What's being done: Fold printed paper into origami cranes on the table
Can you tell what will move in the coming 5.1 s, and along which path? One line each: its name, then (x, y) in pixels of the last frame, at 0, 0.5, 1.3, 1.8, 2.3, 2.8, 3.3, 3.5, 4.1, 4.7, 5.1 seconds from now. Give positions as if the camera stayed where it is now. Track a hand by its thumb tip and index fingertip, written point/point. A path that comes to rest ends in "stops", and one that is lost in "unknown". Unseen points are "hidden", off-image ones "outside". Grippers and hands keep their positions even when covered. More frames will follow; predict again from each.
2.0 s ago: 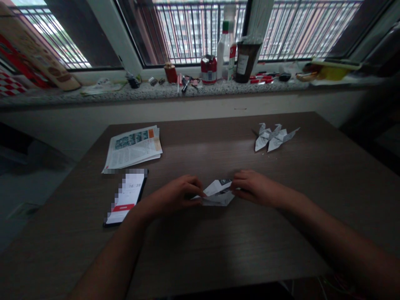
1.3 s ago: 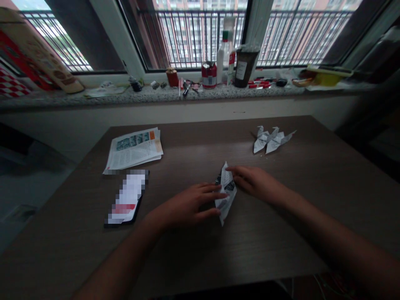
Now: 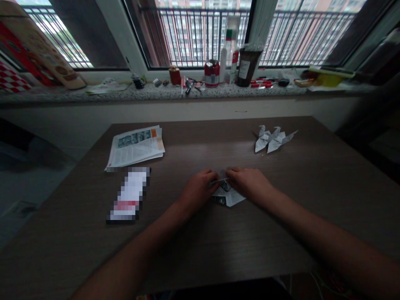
partly folded printed paper: (227, 193) (228, 193) (230, 192) (232, 191) (230, 192) (226, 190) (226, 189) (225, 184) (230, 186) (221, 184) (220, 192)
left hand: (220, 183)/(218, 186) (219, 189)/(223, 186) (221, 196)/(224, 188) (221, 195)/(224, 189) (220, 194)/(224, 190) (217, 188)/(216, 187) (218, 189)/(218, 185) (216, 183)/(216, 182) (210, 171)/(213, 175) (210, 178)/(210, 180) (219, 183)/(217, 185)
right hand: (230, 179)/(230, 181) (237, 187)/(229, 184) (246, 188)/(235, 185) (246, 190)/(240, 185) (234, 187)/(233, 183) (233, 186)/(234, 183) (233, 184)/(234, 182) (233, 182)/(231, 176) (231, 177)/(232, 180) (232, 185)/(226, 180) (230, 184)/(225, 178)

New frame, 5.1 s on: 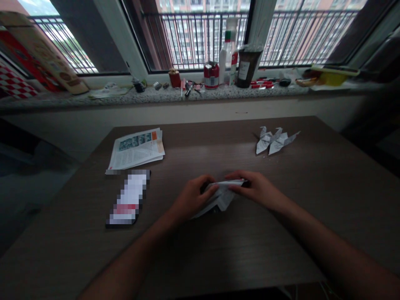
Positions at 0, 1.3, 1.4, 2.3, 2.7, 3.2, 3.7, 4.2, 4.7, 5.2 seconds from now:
partly folded printed paper: (220, 195) (216, 198) (215, 197) (223, 183) stops
left hand: (219, 186)/(218, 188) (219, 188)/(217, 192) (217, 185)/(215, 190) (213, 194)/(222, 183) (216, 193)/(222, 188) (216, 194)/(220, 182) (224, 205)/(221, 181) (211, 210)/(213, 186) (211, 204)/(214, 188) (219, 196)/(221, 192)
right hand: (230, 187)/(225, 180) (235, 177)/(228, 182) (236, 175)/(229, 180) (243, 171)/(239, 168) (221, 186)/(214, 170) (220, 188)/(214, 172) (223, 188)/(218, 170) (233, 186)/(229, 165) (232, 191)/(221, 182) (230, 196)/(222, 189)

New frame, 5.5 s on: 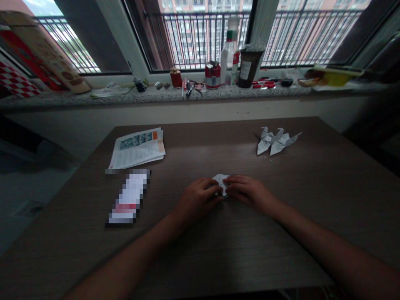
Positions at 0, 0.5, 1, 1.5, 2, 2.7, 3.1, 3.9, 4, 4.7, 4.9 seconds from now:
left hand: (220, 198)/(222, 192) (219, 192)/(219, 192) (219, 188)/(217, 192) (220, 187)/(217, 191) (220, 186)/(217, 190) (217, 200)/(226, 191) (207, 206)/(219, 191) (219, 218)/(226, 196) (221, 218)/(228, 195) (216, 204)/(220, 189) (218, 205)/(222, 186)
right hand: (231, 194)/(225, 193) (228, 188)/(227, 188) (227, 185)/(229, 186) (227, 184)/(229, 186) (227, 184)/(228, 185) (228, 192)/(219, 188) (232, 210)/(222, 185) (234, 207)/(226, 182) (234, 205)/(227, 181) (234, 203)/(223, 186) (235, 199)/(224, 188)

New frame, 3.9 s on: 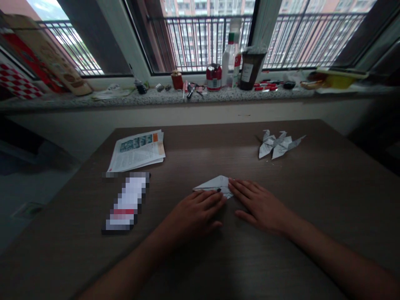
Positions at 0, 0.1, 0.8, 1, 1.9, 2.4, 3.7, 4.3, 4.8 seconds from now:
left hand: (220, 224)/(227, 201) (222, 224)/(229, 200) (217, 210)/(221, 193) (219, 211)/(223, 190) (220, 206)/(224, 199) (220, 201)/(222, 200) (219, 206)/(224, 198) (218, 210)/(226, 196) (212, 218)/(221, 200)
right hand: (235, 213)/(228, 186) (235, 211)/(228, 185) (236, 209)/(224, 191) (236, 205)/(225, 193) (231, 204)/(227, 199) (230, 202)/(228, 201) (233, 207)/(224, 197) (232, 209)/(222, 193) (229, 225)/(221, 189)

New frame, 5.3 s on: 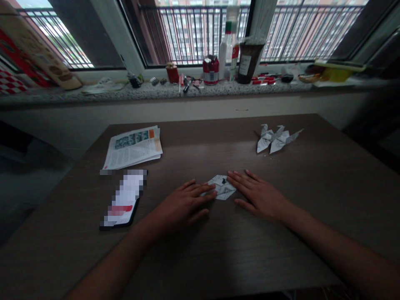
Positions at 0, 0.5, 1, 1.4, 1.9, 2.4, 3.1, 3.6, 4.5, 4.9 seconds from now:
left hand: (208, 211)/(220, 195) (210, 199)/(216, 195) (212, 201)/(217, 191) (212, 195)/(215, 188) (211, 189)/(214, 182) (215, 201)/(223, 192) (219, 195)/(221, 193) (219, 191)/(219, 190) (222, 197)/(224, 195) (220, 191)/(221, 189)
right hand: (235, 202)/(226, 179) (234, 191)/(225, 184) (232, 193)/(223, 187) (233, 192)/(223, 188) (233, 183)/(233, 188) (232, 185)/(227, 178) (233, 199)/(229, 196) (231, 189)/(230, 190) (232, 195)/(229, 195) (230, 189)/(228, 189)

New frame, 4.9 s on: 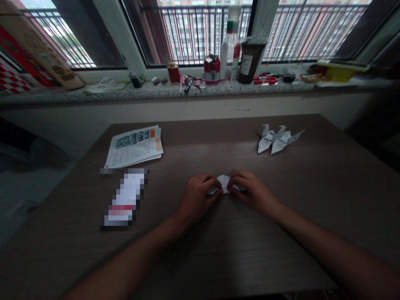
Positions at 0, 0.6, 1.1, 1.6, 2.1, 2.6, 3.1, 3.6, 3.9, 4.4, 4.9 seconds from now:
left hand: (221, 191)/(221, 189) (218, 201)/(225, 193) (209, 207)/(221, 195) (210, 205)/(220, 194) (218, 208)/(224, 188) (220, 203)/(223, 188) (217, 202)/(221, 192) (221, 199)/(225, 195) (220, 194)/(222, 193) (220, 198)/(223, 195) (219, 189)/(221, 189)
right hand: (230, 189)/(229, 189) (231, 195)/(223, 190) (235, 213)/(223, 190) (245, 217)/(234, 189) (235, 229)/(224, 202) (234, 195)/(225, 189) (232, 198)/(224, 192) (230, 198)/(225, 195) (229, 192)/(227, 192) (230, 196)/(227, 196) (229, 190)/(226, 190)

